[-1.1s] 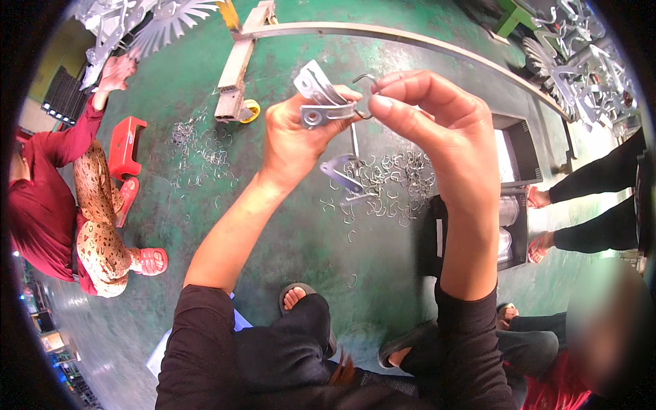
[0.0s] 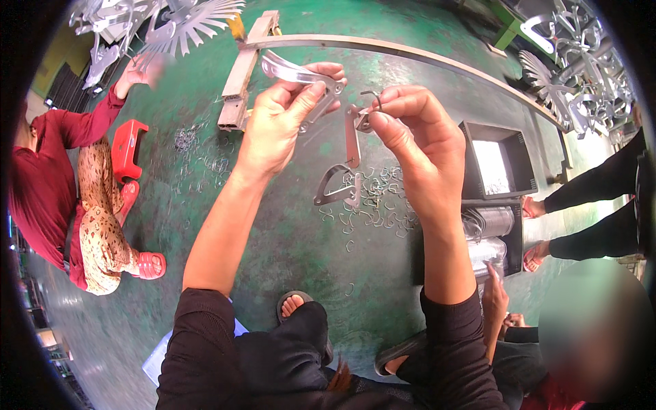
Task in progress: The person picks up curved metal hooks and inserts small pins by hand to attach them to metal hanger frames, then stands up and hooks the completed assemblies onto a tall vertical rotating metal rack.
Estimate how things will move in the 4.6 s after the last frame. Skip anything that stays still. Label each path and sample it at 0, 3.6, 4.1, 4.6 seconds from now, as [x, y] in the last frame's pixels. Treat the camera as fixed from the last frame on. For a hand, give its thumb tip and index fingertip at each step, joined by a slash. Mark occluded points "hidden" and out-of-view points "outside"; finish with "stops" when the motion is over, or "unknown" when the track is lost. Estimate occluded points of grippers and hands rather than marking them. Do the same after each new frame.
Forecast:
right hand: [374, 120]/[382, 116] [396, 191]/[398, 185] [397, 221]/[400, 215] [371, 194]/[376, 194]

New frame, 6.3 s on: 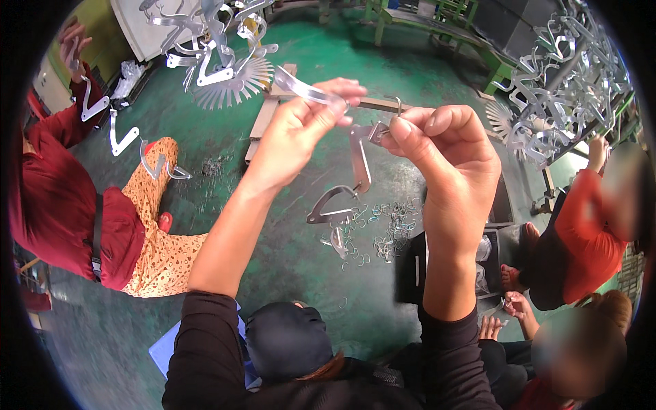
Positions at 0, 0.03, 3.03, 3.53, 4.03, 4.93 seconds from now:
chain of curved metal brackets: [354, 174] [354, 176] [325, 152] [431, 14] hidden hidden
small curved wire hook: hidden hidden [383, 213] [512, 19] hidden hidden
left hand: [345, 106]/[360, 93] [341, 92]/[359, 84] [302, 20]/[299, 4] outside unknown
right hand: [403, 128]/[424, 128] [404, 129]/[426, 129] [384, 209]/[384, 210] [524, 15]/[516, 10] unknown

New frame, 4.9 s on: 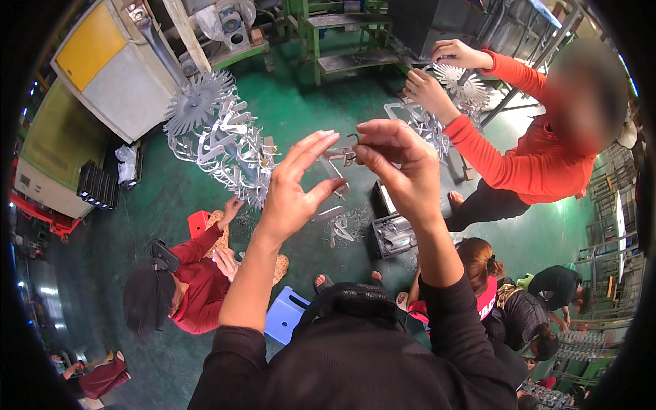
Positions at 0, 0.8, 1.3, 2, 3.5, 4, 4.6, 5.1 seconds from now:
chain of curved metal brackets: [336, 195] [358, 184] [367, 170] [373, 157] [367, 164] [367, 150] [371, 113] [374, 106]
small curved wire hook: [354, 146] [365, 146] [368, 141] [374, 128] [368, 132] [369, 119] [376, 81] [377, 72]
left hand: [341, 185]/[338, 138] [360, 163]/[364, 152] [365, 153]/[368, 144] [371, 139]/[373, 131] [366, 142]/[366, 136] [364, 129]/[366, 123] [371, 90]/[372, 87] [373, 78]/[374, 73]
right hand: [361, 151]/[363, 132] [376, 142]/[376, 129] [423, 157]/[430, 134] [448, 161]/[452, 146] [413, 193]/[412, 180] [418, 194]/[418, 182] [429, 193]/[429, 183] [432, 195]/[432, 185]

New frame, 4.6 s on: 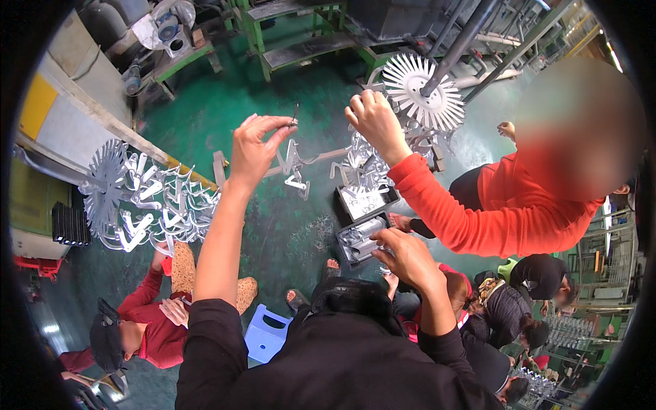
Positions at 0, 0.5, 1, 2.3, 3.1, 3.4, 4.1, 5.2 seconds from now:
chain of curved metal brackets: [292, 164] [300, 144] [309, 134] [358, 95] [363, 91] stops
small curved wire hook: [295, 114] [302, 93] [317, 86] [374, 73] [378, 70] [378, 70] hidden hidden
left hand: [289, 130]/[290, 123] [296, 104]/[297, 96] [311, 97]/[313, 90] [365, 78]/[368, 73] [372, 75]/[375, 69] [372, 76]/[375, 70] [375, 77]/[382, 70] [281, 308]/[281, 299]
right hand: [377, 253]/[378, 238] [383, 251]/[383, 238] [387, 252]/[389, 238] [397, 251]/[399, 239] [398, 252]/[400, 240] [398, 249]/[400, 238] [400, 248]/[402, 236] [345, 340]/[349, 330]

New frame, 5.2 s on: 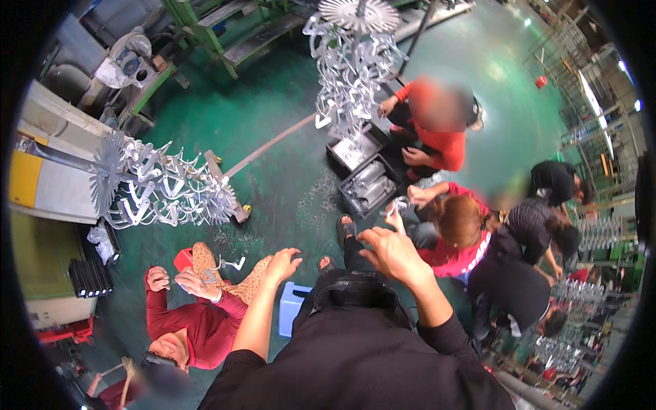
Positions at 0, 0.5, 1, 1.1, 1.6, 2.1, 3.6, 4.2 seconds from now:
left hand: [300, 260]/[298, 253] [293, 288]/[293, 283] [282, 257]/[284, 254] [288, 256]/[289, 253] [317, 296]/[317, 301] [339, 304]/[342, 304] [297, 265]/[300, 264] [310, 224]/[309, 223]
right hand: [365, 253]/[365, 239] [404, 293]/[406, 283] [420, 318]/[422, 312] [422, 318]/[424, 311] [450, 296]/[449, 291] [438, 163]/[433, 156] [368, 29]/[346, 19] [455, 259]/[449, 260]

